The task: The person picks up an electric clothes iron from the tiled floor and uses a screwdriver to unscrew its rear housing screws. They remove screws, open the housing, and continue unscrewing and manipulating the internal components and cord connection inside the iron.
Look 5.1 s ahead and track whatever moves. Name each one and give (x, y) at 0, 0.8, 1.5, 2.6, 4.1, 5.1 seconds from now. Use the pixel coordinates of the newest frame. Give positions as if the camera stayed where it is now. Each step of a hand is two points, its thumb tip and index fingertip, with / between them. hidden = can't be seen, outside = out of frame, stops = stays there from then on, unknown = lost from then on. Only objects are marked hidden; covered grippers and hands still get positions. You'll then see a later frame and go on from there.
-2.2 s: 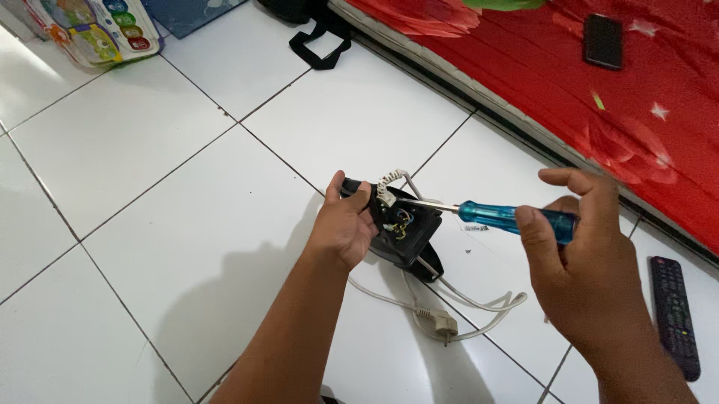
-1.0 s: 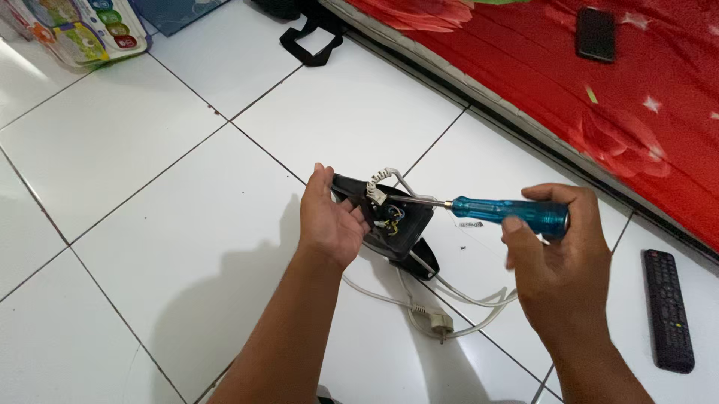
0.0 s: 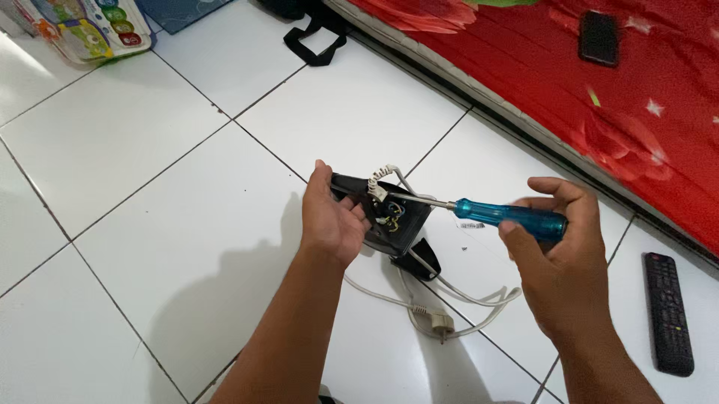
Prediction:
left hand: (320, 165)/(333, 173) (317, 164)/(329, 171) (317, 164)/(328, 173) (312, 165)/(330, 171) (302, 165)/(333, 170) (302, 164)/(333, 169)
right hand: (506, 221)/(536, 183) (518, 211)/(533, 197) (517, 210)/(539, 199) (504, 215)/(532, 201) (508, 213)/(528, 196) (508, 228)/(524, 206)

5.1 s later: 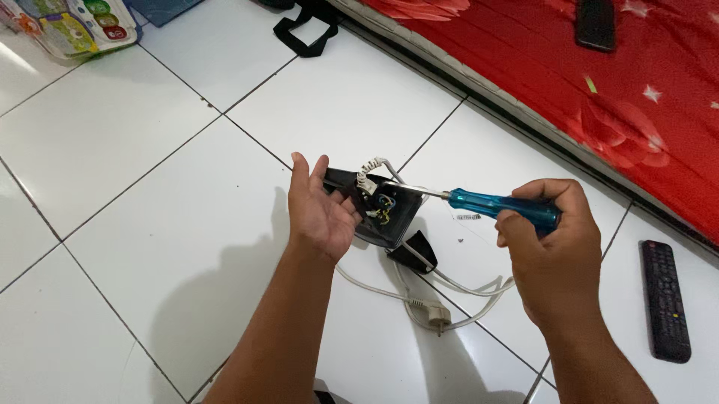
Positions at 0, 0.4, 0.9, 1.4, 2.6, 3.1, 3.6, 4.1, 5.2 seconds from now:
black clothes iron: (379, 209) (380, 209) (385, 217) (385, 222) (392, 216) (394, 218) (391, 218) (384, 210) (380, 207)
blue-handled screwdriver: (470, 201) (524, 226) (439, 209) (430, 210) (488, 275) (489, 242) (524, 276) (536, 189) (459, 183)
white power cord with coiled sleeve: (367, 168) (370, 169) (385, 174) (391, 179) (389, 178) (388, 177) (382, 175) (373, 164) (367, 154)
small dark screw: hidden hidden hidden hidden (474, 208) (472, 223) (470, 239) stops
left hand: (293, 157)/(326, 162) (296, 156)/(329, 160) (308, 160)/(341, 165) (316, 159)/(347, 165) (317, 158)/(345, 163) (319, 158)/(344, 167) (350, 182)/(341, 165) (346, 184)/(331, 163) (343, 175)/(328, 161)
right hand: (504, 219)/(520, 197) (571, 190)/(590, 171) (405, 206)/(411, 199) (400, 204)/(405, 200) (478, 212)/(477, 215) (476, 248)/(482, 246) (512, 226)/(519, 223) (605, 152)/(613, 165) (527, 158)/(531, 158)

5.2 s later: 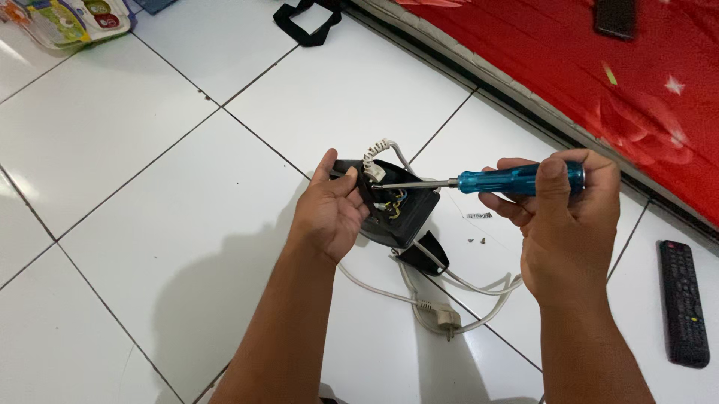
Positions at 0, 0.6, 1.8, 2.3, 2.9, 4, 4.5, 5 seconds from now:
blue-handled screwdriver: (476, 182) (469, 183) (459, 195) (465, 191) (472, 189) (479, 200) (482, 194) (490, 199)
white power cord with coiled sleeve: (374, 149) (374, 148) (370, 147) (374, 148) (387, 155) (397, 159) stops
left hand: (349, 173)/(333, 157) (350, 172)/(331, 155) (350, 171)/(327, 153) (354, 174)/(328, 154) (364, 176)/(338, 156) (374, 177)/(346, 154) stops
right hand: (555, 156)/(557, 156) (520, 171)/(551, 157) (492, 231)/(497, 207) (503, 202)/(521, 201) (523, 180)/(536, 187) (512, 225)/(527, 181) (528, 207)/(545, 184) (559, 190)/(561, 194)

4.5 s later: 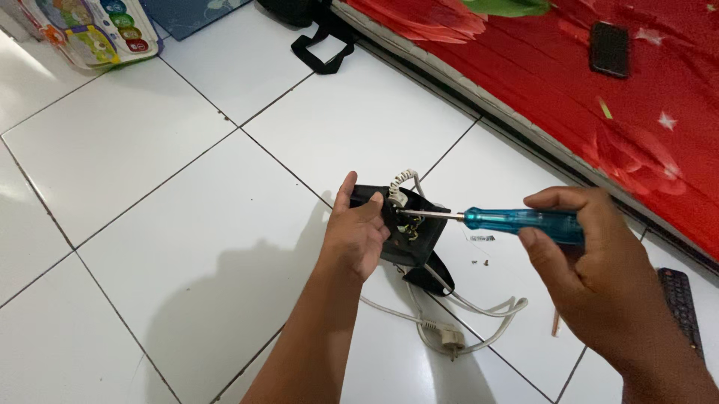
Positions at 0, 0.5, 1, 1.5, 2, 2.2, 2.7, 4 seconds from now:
blue-handled screwdriver: (486, 219) (493, 224) (498, 222) (498, 222) (501, 218) (501, 220) (503, 219) (506, 224)
right hand: (530, 233)/(545, 212) (558, 218)/(560, 221) (571, 205)/(566, 197) (544, 246)/(565, 194) (557, 210)/(571, 193) (533, 234)/(563, 189) (563, 214)/(564, 198) (536, 230)/(556, 205)

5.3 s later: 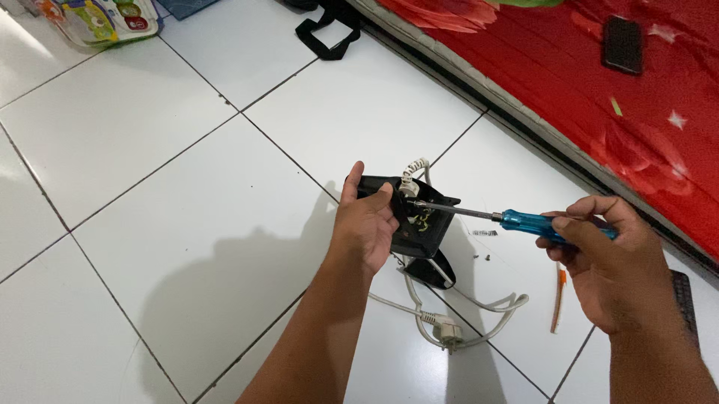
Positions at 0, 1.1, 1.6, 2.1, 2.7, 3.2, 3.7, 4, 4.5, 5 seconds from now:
blue-handled screwdriver: (516, 220) (559, 270) (563, 267) (552, 300) (540, 317) (556, 323) (561, 339) (564, 341) (560, 331) (556, 324)
white power cord with coiled sleeve: (413, 168) (425, 189) stops
small dark screw: (488, 257) (488, 257) (488, 257) (488, 257) (501, 257) (517, 266) hidden hidden hidden hidden
small dark screw: (411, 201) (475, 244) (489, 245) (483, 252) (501, 252) hidden hidden hidden hidden hidden
left hand: (389, 189)/(359, 167) (401, 205)/(369, 176) (400, 203)/(369, 173) stops
right hand: (561, 220)/(574, 207) (593, 271)/(593, 274) (595, 271)/(602, 269) (572, 327)/(569, 285) (537, 331)/(545, 333) (538, 304)/(530, 316) (536, 303)/(524, 266) (536, 302)/(519, 265) (532, 283)/(523, 255) (529, 272)/(515, 279)

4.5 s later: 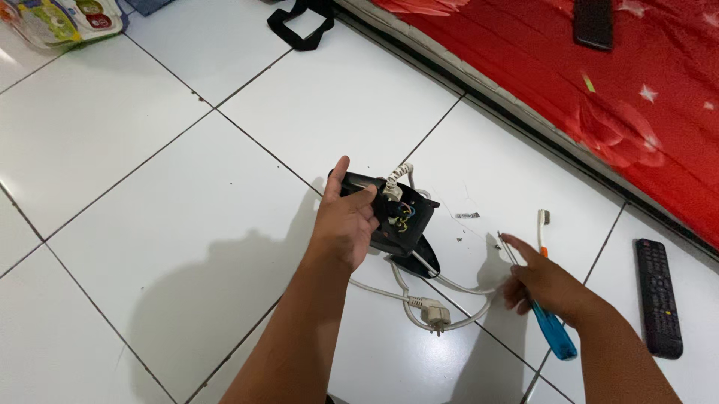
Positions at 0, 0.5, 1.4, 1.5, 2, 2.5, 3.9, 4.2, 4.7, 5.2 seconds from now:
black clothes iron: (392, 214) (392, 214) (390, 221) (391, 225) (395, 224) (390, 211) (384, 194) (385, 193) (391, 199) (397, 211)
blue-handled screwdriver: (537, 306) (534, 300) (460, 283) (460, 283) (458, 286) (469, 279) (468, 303) (465, 309) (471, 312) (514, 309)
white power cord with coiled sleeve: (398, 174) (400, 176) (412, 186) (414, 191) (437, 196) (468, 200) (488, 232) (491, 236) (497, 238) (474, 268)
left hand: (371, 189)/(347, 159) (372, 189)/(347, 162) (382, 197)/(361, 167) (388, 199)/(366, 168) (387, 197)/(366, 166) (376, 187)/(353, 159) (378, 193)/(346, 139) (384, 200)/(350, 141) (379, 201)/(348, 143) (370, 192)/(333, 151)
right hand: (510, 262)/(501, 236) (508, 252)/(496, 259) (406, 214)/(416, 203) (402, 220)/(413, 209) (427, 213)/(431, 215) (460, 213)/(456, 213) (455, 241)/(464, 229) (456, 242)/(468, 234) (462, 244)/(470, 239) (577, 201)/(523, 226)

